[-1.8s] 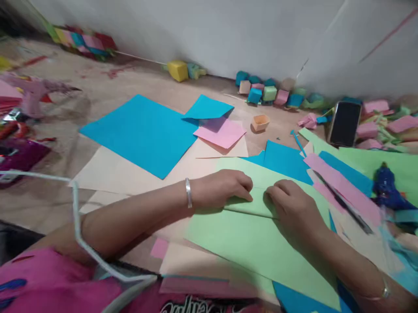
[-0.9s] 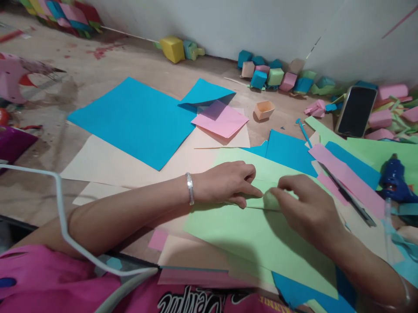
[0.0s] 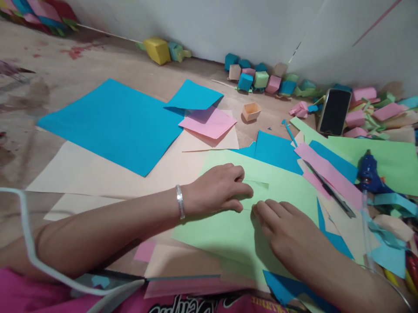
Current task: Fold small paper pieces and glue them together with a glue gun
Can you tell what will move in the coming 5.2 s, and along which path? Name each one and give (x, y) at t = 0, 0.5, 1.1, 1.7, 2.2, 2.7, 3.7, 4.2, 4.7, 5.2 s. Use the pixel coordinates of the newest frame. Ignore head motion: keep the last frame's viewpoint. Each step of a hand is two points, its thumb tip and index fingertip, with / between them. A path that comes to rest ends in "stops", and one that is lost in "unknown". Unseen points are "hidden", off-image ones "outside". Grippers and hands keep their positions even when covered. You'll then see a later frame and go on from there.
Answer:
small light green paper square: (247, 198) (241, 195) (243, 194) (250, 170) (254, 173) (250, 204) (245, 224) (244, 222) (249, 258) (264, 207)
left hand: (245, 211)/(249, 196) (218, 206)/(238, 191) (214, 207)/(236, 193) (232, 173)/(233, 173) (233, 187)/(242, 175) (250, 202)/(224, 205) (253, 195)/(245, 199) (249, 192)/(239, 198) (261, 221)/(252, 224) (248, 207)/(239, 207)
right hand: (272, 225)/(260, 225) (275, 225)/(265, 230) (288, 197)/(277, 192) (283, 182)/(273, 184) (285, 185)/(276, 184) (292, 196)/(282, 190) (265, 199)/(266, 209) (268, 196)/(270, 207) (265, 204)/(264, 212) (283, 172)/(281, 176)

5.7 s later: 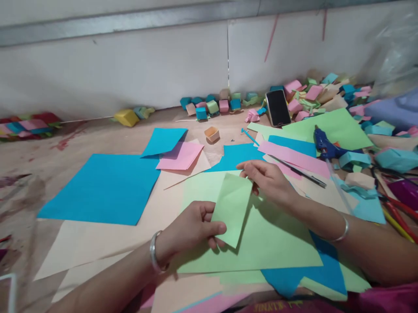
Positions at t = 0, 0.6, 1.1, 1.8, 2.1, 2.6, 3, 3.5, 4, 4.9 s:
small light green paper square: (232, 209) (226, 199) (232, 225) (218, 206) (220, 205) (223, 191) (222, 195) (223, 203) (223, 207) (226, 202)
left hand: (236, 232)/(228, 229) (221, 203)/(215, 210) (244, 240)/(241, 212) (211, 212)/(218, 193) (211, 212)/(219, 191) (204, 196)/(217, 185) (207, 196)/(206, 182) (208, 199)/(214, 198) (209, 198)/(213, 200) (209, 195)/(215, 199)
right hand: (243, 167)/(238, 174) (238, 183)/(240, 184) (233, 207)/(234, 185) (247, 190)/(223, 188) (243, 199)/(226, 203) (240, 192)/(242, 196) (239, 193)/(246, 198) (240, 184)/(241, 179) (241, 188)/(242, 191) (241, 189)/(243, 195)

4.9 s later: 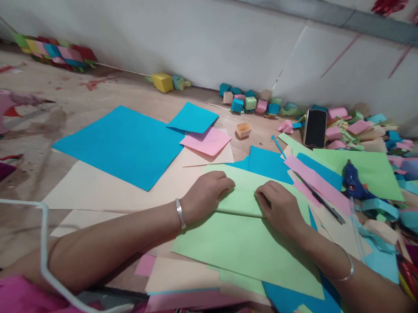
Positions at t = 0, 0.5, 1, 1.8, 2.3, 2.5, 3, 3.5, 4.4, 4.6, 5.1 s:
small light green paper square: (242, 201) (243, 201) (246, 203) (243, 203) (246, 205) (245, 205) (248, 204) (246, 204) (246, 205) (242, 206) (245, 191)
left hand: (228, 187)/(231, 193) (231, 196)/(239, 198) (245, 197)/(235, 197) (241, 216)/(247, 196) (238, 216)/(246, 197) (238, 216)/(246, 197) (245, 210)/(246, 198) (235, 219)/(245, 194) (225, 222)/(245, 184) (225, 222)/(242, 176) (240, 192)/(239, 148)
right hand: (261, 193)/(259, 200) (258, 193)/(253, 195) (260, 194)/(254, 195) (251, 217)/(243, 214) (289, 241)/(280, 250) (284, 239)/(258, 218) (276, 228)/(254, 209) (278, 226)/(256, 208) (287, 217)/(276, 208) (262, 201)/(257, 186) (266, 193)/(265, 196)

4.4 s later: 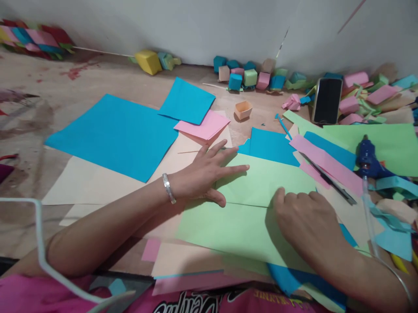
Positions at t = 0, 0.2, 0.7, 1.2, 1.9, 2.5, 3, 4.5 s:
small light green paper square: (247, 191) (242, 192) (244, 177) (250, 161) (254, 204) (253, 192) (247, 185) (247, 175)
left hand: (226, 209)/(246, 169) (226, 209)/(241, 161) (237, 178)/(236, 129) (237, 182)/(233, 175) (235, 215)/(227, 198) (225, 205)/(247, 216) (245, 223)/(242, 212) (241, 200)/(243, 206)
right hand: (291, 201)/(279, 192) (264, 186)/(258, 171) (268, 177)/(267, 181) (285, 170)/(276, 167) (279, 186)/(276, 197) (287, 180)/(280, 188) (282, 189)/(274, 194) (409, 294)/(401, 289)

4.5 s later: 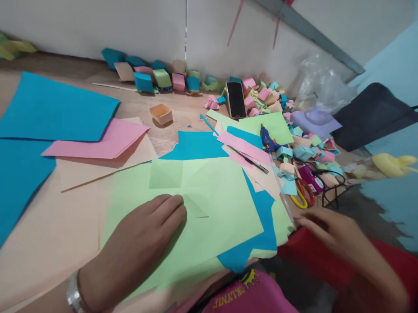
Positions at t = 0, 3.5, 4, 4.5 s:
small light green paper square: (181, 189) hidden (166, 214) (166, 214)

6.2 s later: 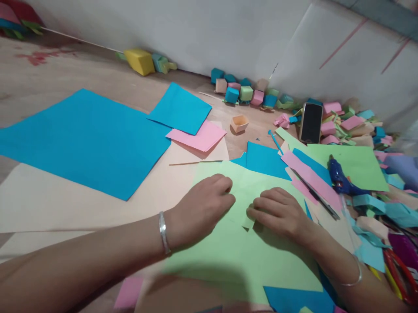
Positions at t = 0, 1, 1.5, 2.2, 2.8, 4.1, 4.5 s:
small light green paper square: (243, 197) (246, 221) (241, 193) (238, 191) (238, 192) (239, 190) (243, 188)
left hand: (226, 205)/(223, 216) (227, 224)/(227, 223) (224, 221)/(226, 224) (227, 229)/(230, 217) (227, 229)/(232, 222) (240, 234)/(241, 216) (238, 234)/(236, 221)
right hand: (255, 218)/(251, 216) (279, 228)/(273, 229) (260, 216)/(258, 217) (249, 200)/(257, 209) (249, 198)/(258, 209) (248, 199)/(259, 209) (261, 199)/(279, 204)

